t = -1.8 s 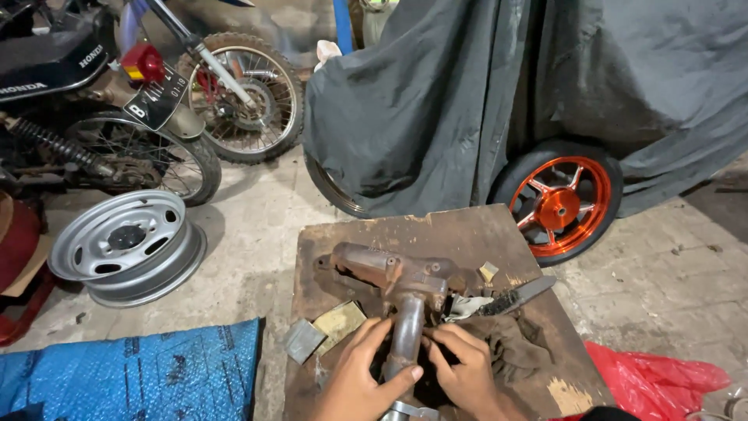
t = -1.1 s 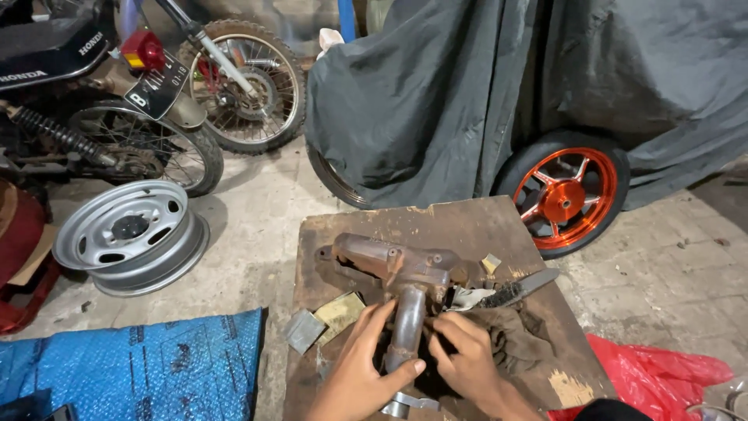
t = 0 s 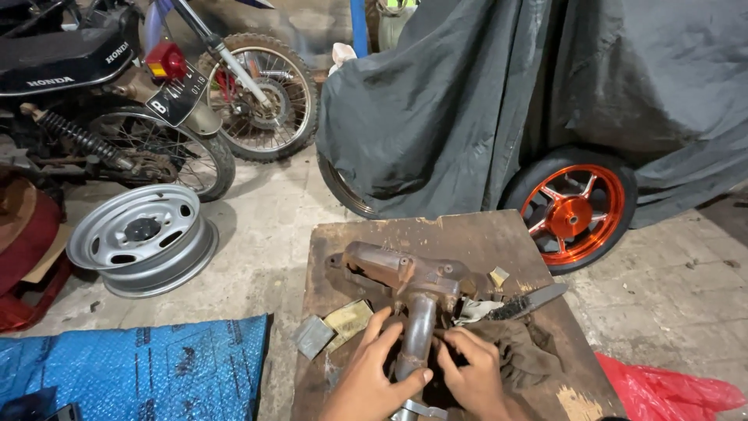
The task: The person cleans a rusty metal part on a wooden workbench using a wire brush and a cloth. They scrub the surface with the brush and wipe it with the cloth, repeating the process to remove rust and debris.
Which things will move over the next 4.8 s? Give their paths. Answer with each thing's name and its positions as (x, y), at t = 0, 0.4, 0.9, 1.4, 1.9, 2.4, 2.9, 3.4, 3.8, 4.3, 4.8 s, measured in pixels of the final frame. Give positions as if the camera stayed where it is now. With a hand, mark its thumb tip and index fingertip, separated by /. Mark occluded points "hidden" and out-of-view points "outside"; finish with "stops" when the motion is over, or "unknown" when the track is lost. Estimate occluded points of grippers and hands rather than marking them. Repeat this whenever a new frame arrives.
left hand: (430, 367)/(415, 327) (430, 368)/(414, 330) (430, 366)/(416, 333) (429, 364)/(412, 326) (431, 364)/(416, 329) (431, 365)/(416, 332) (431, 364)/(417, 336) (432, 361)/(418, 343) stops
right hand: (440, 341)/(439, 340) (440, 343)/(440, 347) (438, 358)/(438, 354) (438, 348)/(438, 348) (442, 341)/(439, 336) (436, 357)/(436, 354) (435, 360)/(435, 356) (436, 357)/(437, 353) (434, 366)/(435, 360) (438, 348)/(438, 348) (436, 362)/(434, 360)

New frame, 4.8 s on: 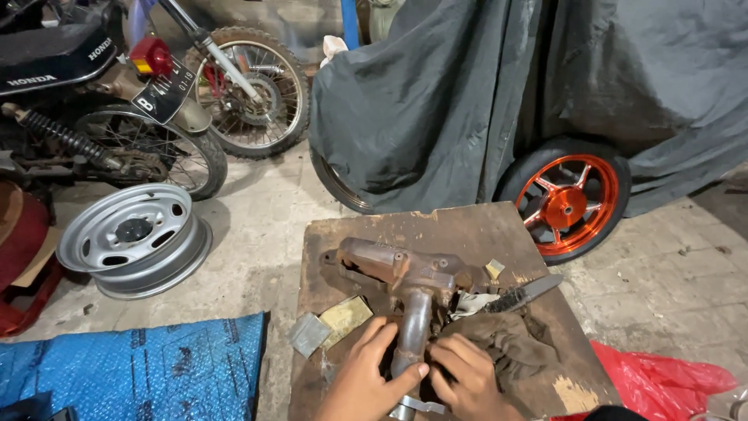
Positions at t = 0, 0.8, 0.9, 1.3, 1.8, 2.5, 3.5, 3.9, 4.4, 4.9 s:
right hand: (432, 356)/(430, 354) (433, 353)/(435, 353) (435, 357)/(433, 354) (436, 360)/(432, 357) (434, 357)/(433, 356) (428, 359)/(431, 357) (431, 357)/(433, 357) (432, 347)/(435, 356) (434, 343)/(428, 339) (435, 347)/(430, 334)

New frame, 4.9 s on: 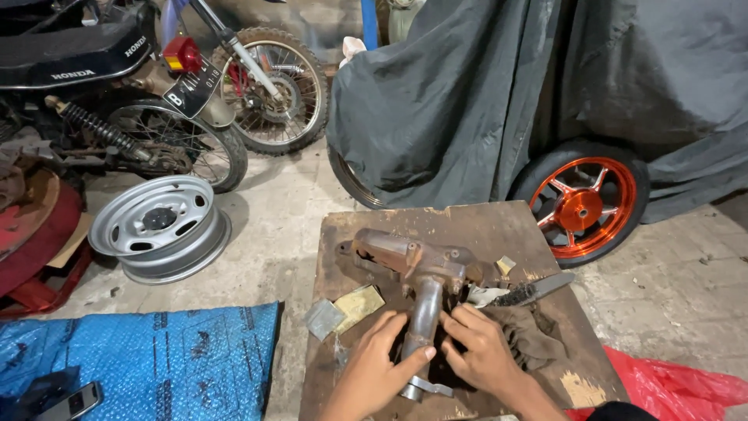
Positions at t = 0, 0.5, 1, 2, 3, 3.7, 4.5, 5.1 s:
right hand: (443, 333)/(439, 320) (443, 339)/(432, 325) (447, 348)/(434, 329) (448, 347)/(432, 324) (440, 344)/(433, 323) (444, 346)/(435, 318) (447, 326)/(441, 317) (446, 322)/(437, 324)

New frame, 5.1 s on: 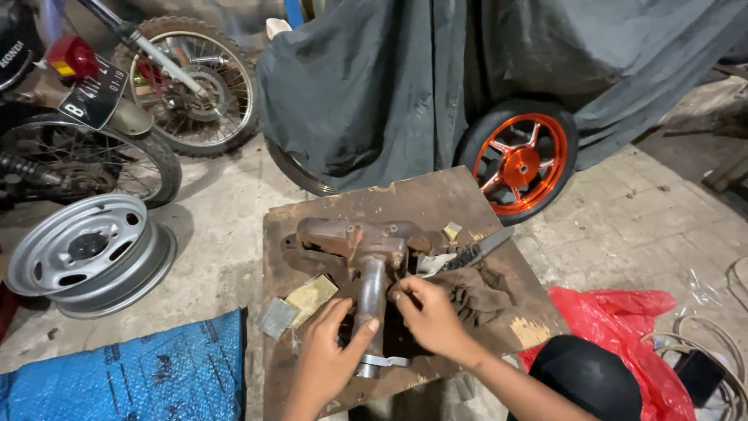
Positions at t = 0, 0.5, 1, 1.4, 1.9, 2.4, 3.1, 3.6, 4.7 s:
left hand: (375, 316)/(359, 301) (374, 318)/(356, 303) (372, 319)/(358, 308) (370, 318)/(362, 308) (371, 319)/(356, 304) (387, 331)/(347, 244) (384, 320)/(345, 243) stops
right hand: (397, 296)/(389, 300) (461, 269)/(456, 269) (442, 293)/(439, 271) (442, 290)/(450, 285) (440, 279)/(440, 273) (379, 304)/(382, 300) (379, 300)/(385, 302) (375, 315)/(382, 318) (373, 322)/(387, 298)

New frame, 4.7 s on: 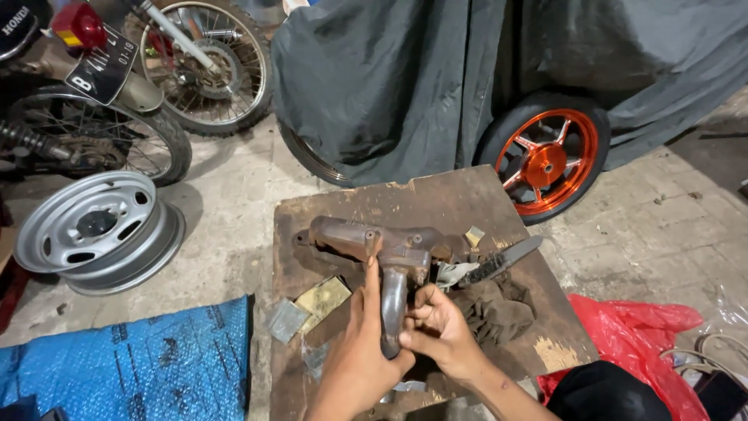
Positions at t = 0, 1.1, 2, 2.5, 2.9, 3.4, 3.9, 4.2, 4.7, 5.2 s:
right hand: (399, 337)/(414, 311) (400, 334)/(418, 310) (402, 318)/(412, 314) (405, 312)/(418, 314) (399, 328)/(410, 310) (402, 319)/(412, 312) (403, 321)/(415, 317) (400, 318)/(417, 318) (404, 331)/(409, 310) (404, 326)/(412, 324)

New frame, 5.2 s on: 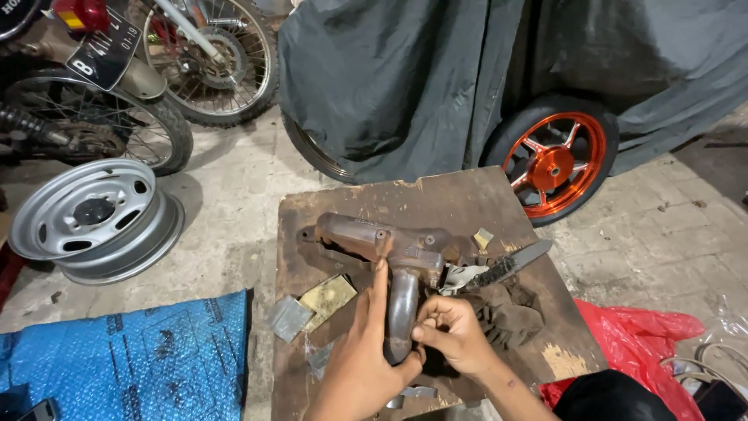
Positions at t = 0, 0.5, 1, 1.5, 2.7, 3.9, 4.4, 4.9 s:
right hand: (409, 331)/(417, 329) (407, 340)/(417, 312) (412, 316)/(423, 315) (406, 333)/(423, 316) (410, 318)/(430, 322) (411, 308)/(428, 318) (406, 324)/(425, 327) (412, 317)/(421, 312)

